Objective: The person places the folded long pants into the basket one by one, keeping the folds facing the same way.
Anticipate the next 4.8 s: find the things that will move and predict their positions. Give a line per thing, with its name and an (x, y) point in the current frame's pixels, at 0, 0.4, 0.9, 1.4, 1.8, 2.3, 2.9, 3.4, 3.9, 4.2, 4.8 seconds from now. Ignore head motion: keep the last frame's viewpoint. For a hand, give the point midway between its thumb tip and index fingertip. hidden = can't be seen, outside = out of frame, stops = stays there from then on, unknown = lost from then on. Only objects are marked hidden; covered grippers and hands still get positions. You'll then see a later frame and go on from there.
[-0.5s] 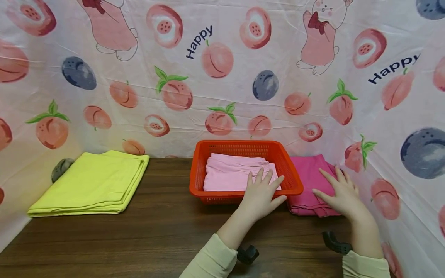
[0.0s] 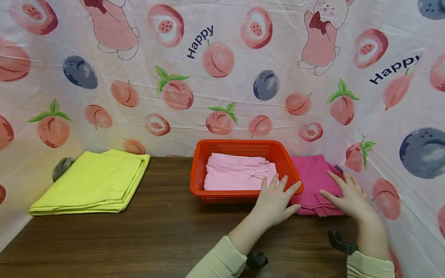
left hand: (292, 193) (301, 200) (312, 213) (315, 219) (312, 219) (312, 220) (311, 214) (307, 209) (302, 203) (300, 203) (305, 202)
right hand: (315, 181) (322, 184) (325, 189) (330, 191) (333, 190) (336, 191) unknown

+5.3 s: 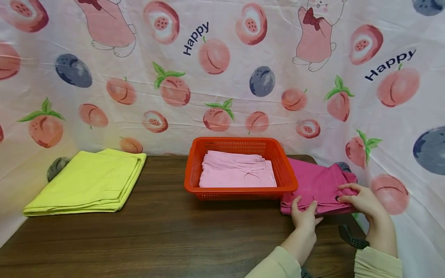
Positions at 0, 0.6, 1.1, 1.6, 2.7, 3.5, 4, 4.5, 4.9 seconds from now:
folded magenta pants: (320, 187) (320, 187) (322, 185) (330, 180) (351, 171) (348, 161) (337, 158) (323, 155) (310, 158)
left hand: (301, 198) (300, 201) (301, 199) (305, 197) (318, 187) (312, 175) (303, 172) (288, 167) (278, 165)
right hand: (329, 191) (330, 190) (330, 187) (334, 183) (353, 180) (351, 176) (341, 173) (326, 170) (315, 170)

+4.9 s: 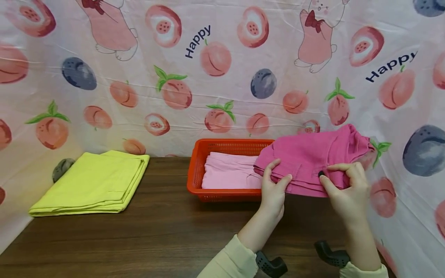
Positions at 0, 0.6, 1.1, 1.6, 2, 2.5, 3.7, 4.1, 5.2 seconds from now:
folded magenta pants: (311, 160) (302, 163) (287, 159) (268, 156) (258, 155) (250, 154) (257, 164) (264, 173) (264, 165)
left hand: (279, 166) (270, 161) (257, 158) (240, 158) (234, 156) (227, 154) (200, 147) (218, 158) (213, 152)
right hand: (316, 171) (309, 170) (297, 168) (280, 166) (276, 162) (270, 159) (281, 166) (283, 172) (304, 146)

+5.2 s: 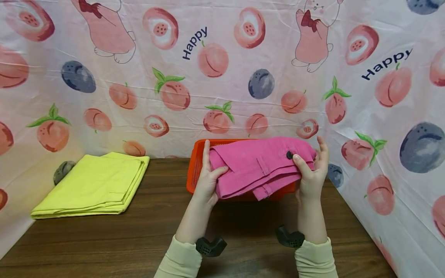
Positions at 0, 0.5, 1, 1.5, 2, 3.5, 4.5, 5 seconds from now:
folded magenta pants: (260, 164) (251, 160) (240, 161) (239, 162) (253, 162) (249, 167) (246, 177) (245, 177)
left hand: (210, 152) (206, 153) (204, 154) (212, 159) (209, 154) (193, 159) (205, 164) (201, 164)
right hand: (299, 145) (291, 147) (278, 150) (263, 149) (273, 148) (284, 152) (277, 155) (274, 157)

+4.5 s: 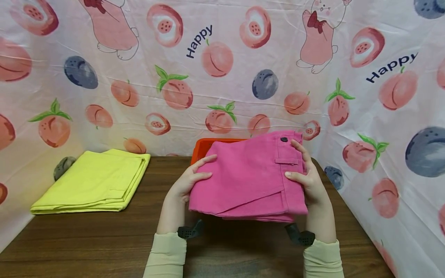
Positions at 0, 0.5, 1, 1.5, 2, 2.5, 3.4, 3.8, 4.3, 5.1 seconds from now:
folded magenta pants: (249, 177) (248, 177) (245, 174) (243, 172) (240, 169) (242, 164) (244, 159) (243, 161) stops
left hand: (207, 164) (203, 163) (200, 160) (200, 158) (199, 156) (200, 149) (205, 148) (203, 151) (204, 155) (206, 163)
right hand: (280, 156) (277, 158) (271, 161) (269, 159) (265, 158) (267, 152) (267, 149) (265, 152) (263, 156) (258, 164)

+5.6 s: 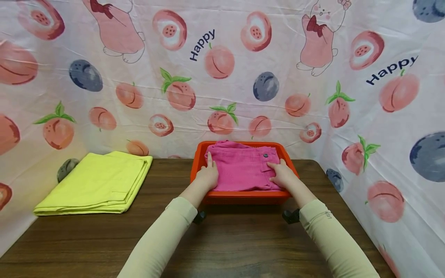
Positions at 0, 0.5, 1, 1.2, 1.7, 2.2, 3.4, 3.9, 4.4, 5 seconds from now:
left hand: (207, 167) (212, 174) (218, 174) (218, 174) (220, 177) (220, 178) (221, 156) (223, 152) (223, 157) (223, 159)
right hand: (260, 170) (258, 173) (253, 174) (254, 174) (252, 177) (253, 177) (252, 154) (250, 153) (248, 157) (248, 159)

